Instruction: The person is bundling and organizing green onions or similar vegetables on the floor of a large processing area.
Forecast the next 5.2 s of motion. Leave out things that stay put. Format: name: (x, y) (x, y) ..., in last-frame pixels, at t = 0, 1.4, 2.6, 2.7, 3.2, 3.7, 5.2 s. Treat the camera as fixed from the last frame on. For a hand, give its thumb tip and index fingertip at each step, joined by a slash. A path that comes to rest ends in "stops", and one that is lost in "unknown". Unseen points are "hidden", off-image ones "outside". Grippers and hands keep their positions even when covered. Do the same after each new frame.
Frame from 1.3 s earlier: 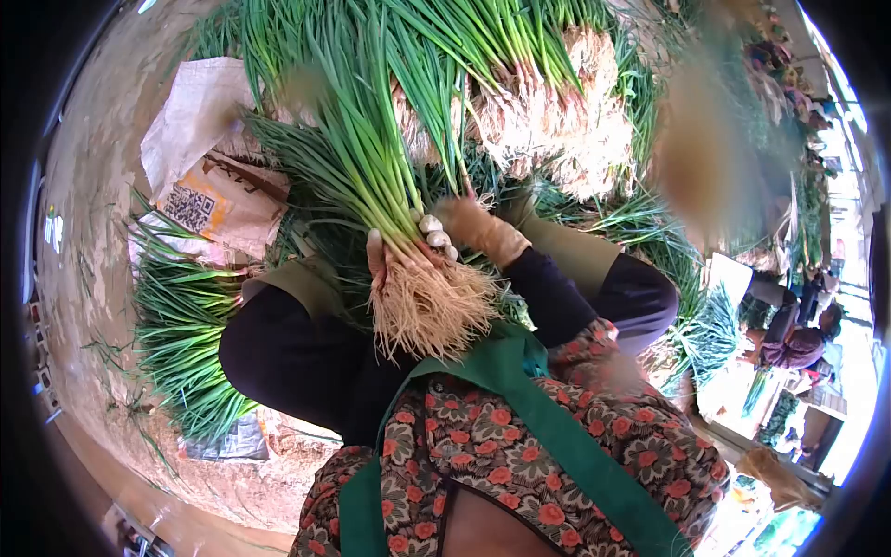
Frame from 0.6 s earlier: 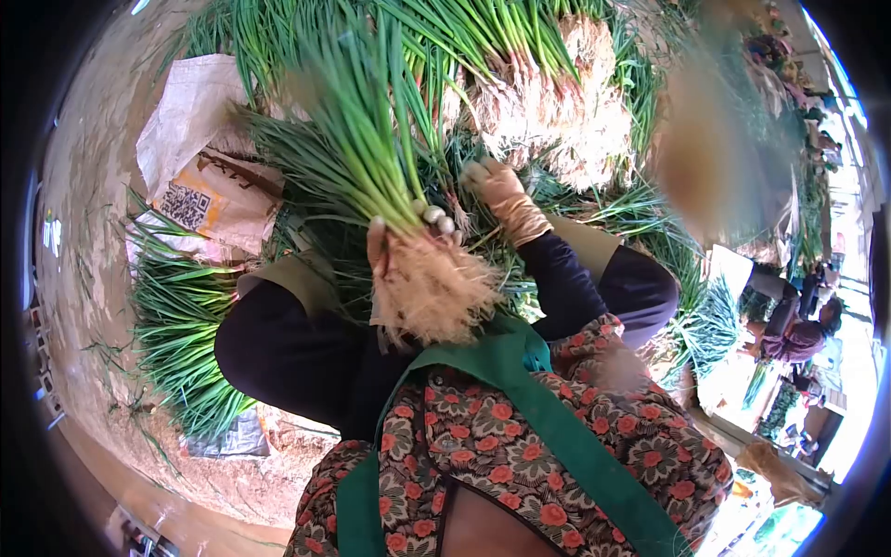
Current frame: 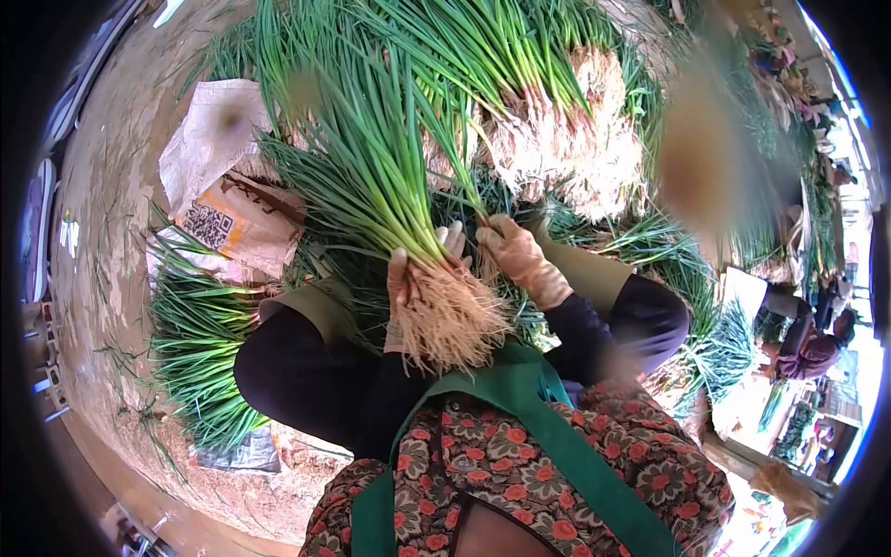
large bunch of green onions: (400, 216) (363, 239) (377, 280) (383, 285) (382, 295) (393, 279) (239, 407)
single green onion: (457, 164) hidden (433, 216) (445, 207) hidden hidden hidden
left hand: (397, 253)/(438, 223) (364, 281)/(395, 265) (389, 314)/(415, 317) (392, 308)/(416, 313) (381, 318)/(433, 296) (406, 313)/(454, 290) (253, 387)/(257, 387)
right hand: (478, 233)/(480, 230) (437, 227)/(433, 218) (443, 217)/(430, 219) (451, 215)/(446, 211) (475, 199)/(480, 192) (509, 258)/(501, 248) (465, 300)/(470, 301)

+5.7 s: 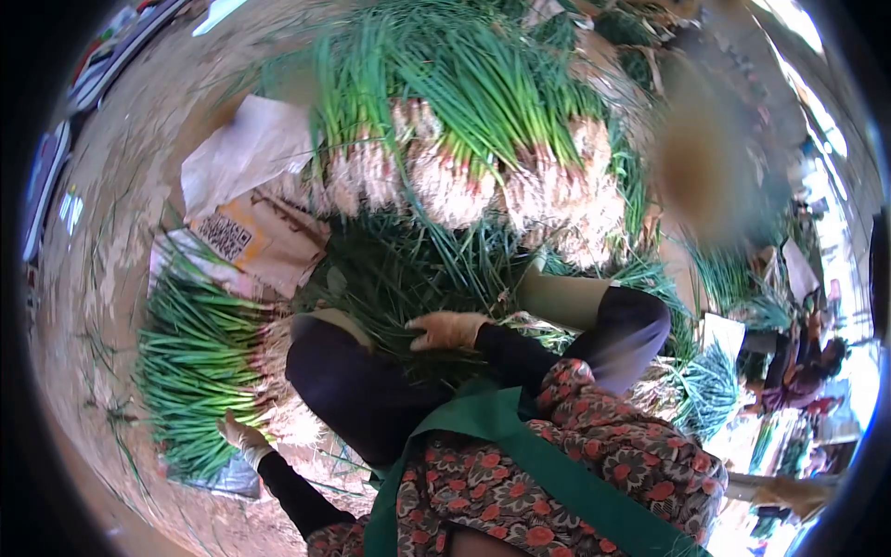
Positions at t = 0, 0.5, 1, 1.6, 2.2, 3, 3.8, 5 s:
bunch of green onions with roots: hidden hidden (490, 201) (482, 201) (432, 196) (447, 196) (473, 209) (452, 215)
left hand: (226, 415)/(220, 409) (469, 239)/(473, 224) (498, 250)/(499, 252) (494, 250)/(497, 263) (472, 243)/(476, 243) (481, 238)/(489, 239) (482, 245)/(498, 250) (458, 248)/(472, 260)
right hand: (420, 340)/(413, 320) (512, 182)/(518, 173) (500, 222)/(499, 221) (482, 235)/(478, 237) (470, 225)/(466, 219) (524, 173)/(537, 157) (497, 212)/(487, 220) (480, 231)/(481, 227)

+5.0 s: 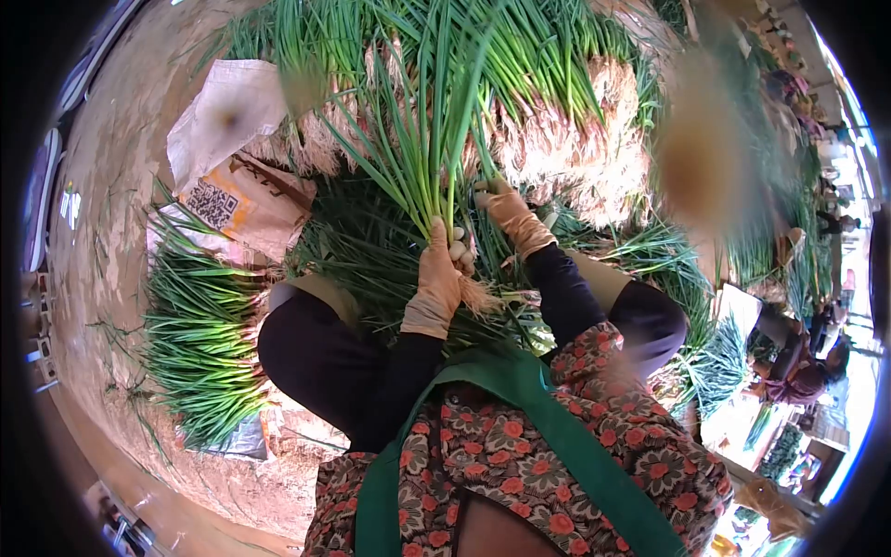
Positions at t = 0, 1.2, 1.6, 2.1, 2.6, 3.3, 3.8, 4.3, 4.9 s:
bunch of green onions with roots: (432, 181) (425, 181) (449, 188) (436, 168) (430, 172) (432, 182) (437, 189) (427, 181) (437, 187)
left hand: (439, 223)/(457, 234) (460, 225)/(461, 216) (482, 236)/(480, 218) (476, 216)/(485, 206) (465, 214)/(472, 218) (465, 220)/(473, 220) (471, 230)/(477, 231) (458, 217)/(469, 208) (464, 222)/(472, 224)
right hand: (472, 193)/(475, 186) (483, 211)/(477, 205) (511, 226)/(509, 224) (524, 160)/(526, 157) (529, 126)/(544, 110) (483, 240)/(474, 244) (503, 185)/(501, 195) (521, 122)/(523, 110) (486, 229)/(480, 229)

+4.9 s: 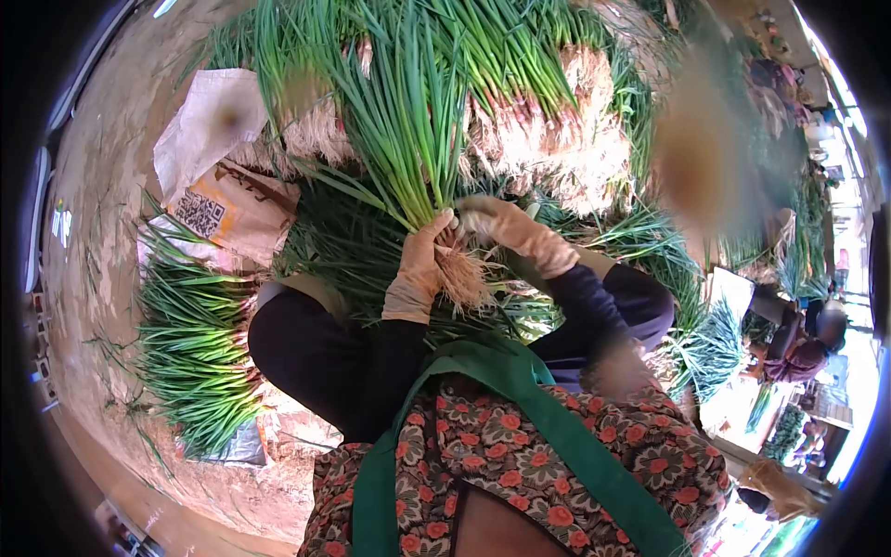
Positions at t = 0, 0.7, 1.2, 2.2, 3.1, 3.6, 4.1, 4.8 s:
bunch of green onions with roots: (414, 181) (401, 181) (403, 180) (396, 178) (396, 169) (408, 173) (382, 164) (393, 167)
left hand: (441, 213)/(450, 215) (429, 213)/(441, 209) (435, 213)/(441, 218) (429, 203)/(440, 202) (429, 201)/(438, 190) (439, 208)/(450, 211) (406, 201)/(437, 180) (427, 204)/(444, 201)
right hand: (462, 218)/(458, 219) (469, 163)/(465, 160) (450, 188)/(442, 193) (452, 240)/(444, 224) (462, 175)/(462, 167) (449, 157)/(425, 162) (467, 138)/(464, 135) (462, 146)/(454, 136)

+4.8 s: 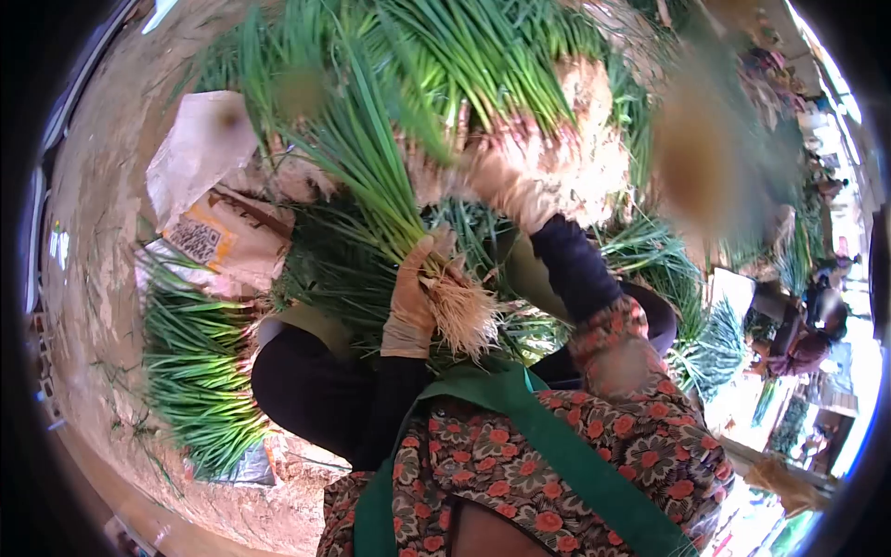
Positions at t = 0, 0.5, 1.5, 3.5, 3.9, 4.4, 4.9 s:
bunch of green onions with roots: (386, 202) (404, 206) (409, 217) (409, 215) (397, 221) (381, 220) (386, 221)
left hand: (423, 241)/(440, 235) (445, 243)/(456, 245) (448, 255)/(460, 247) (428, 250)/(445, 249) (428, 259)/(436, 263) (403, 249)/(431, 241) (397, 257)/(424, 251)
right hand: (457, 173)/(448, 161) (662, 281)/(677, 278) (458, 221)/(452, 214) (470, 217)/(459, 230) (432, 231)/(433, 221) (431, 179)/(445, 161) (444, 211)/(432, 218)

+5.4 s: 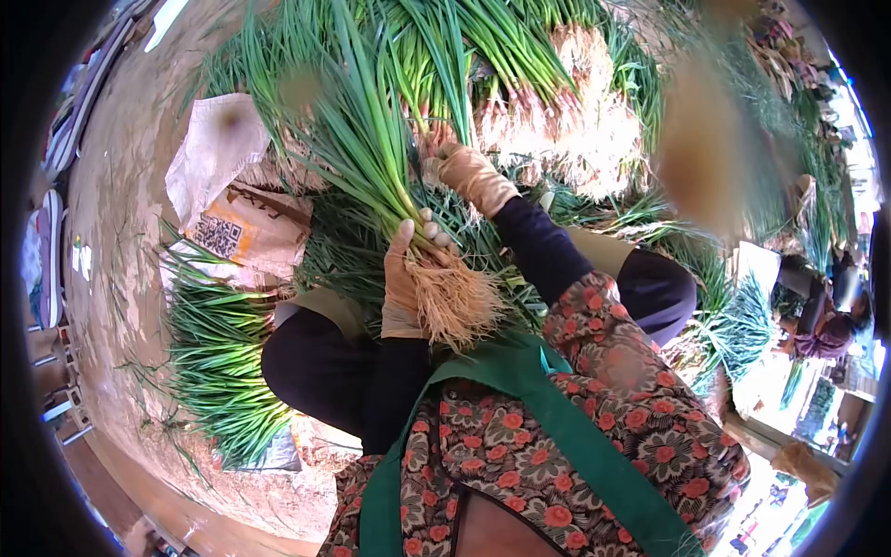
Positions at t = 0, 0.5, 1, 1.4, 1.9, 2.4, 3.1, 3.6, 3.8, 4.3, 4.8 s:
bunch of green onions with roots: (386, 184) (402, 189) (402, 191) (409, 191) (411, 194) (415, 192) (389, 192) (395, 182) (405, 180) (388, 181) (408, 192)
left hand: (401, 221)/(428, 208) (434, 222)/(447, 219) (422, 220)/(450, 209) (441, 217)/(460, 215) (447, 224)/(465, 224) (445, 222)/(462, 223) (399, 228)/(433, 212) (428, 217)/(452, 213) (431, 213)/(459, 210) (408, 219)/(444, 198) (409, 215)/(449, 202)
right hand: (432, 162)/(441, 158) (440, 187)/(438, 193) (469, 198)/(482, 194) (476, 255)/(472, 261) (456, 202)/(463, 199) (458, 190)/(463, 184) (482, 242)/(488, 234) (464, 168)/(467, 165) (491, 210)/(481, 191) (474, 130)/(468, 120) (492, 222)/(481, 216)

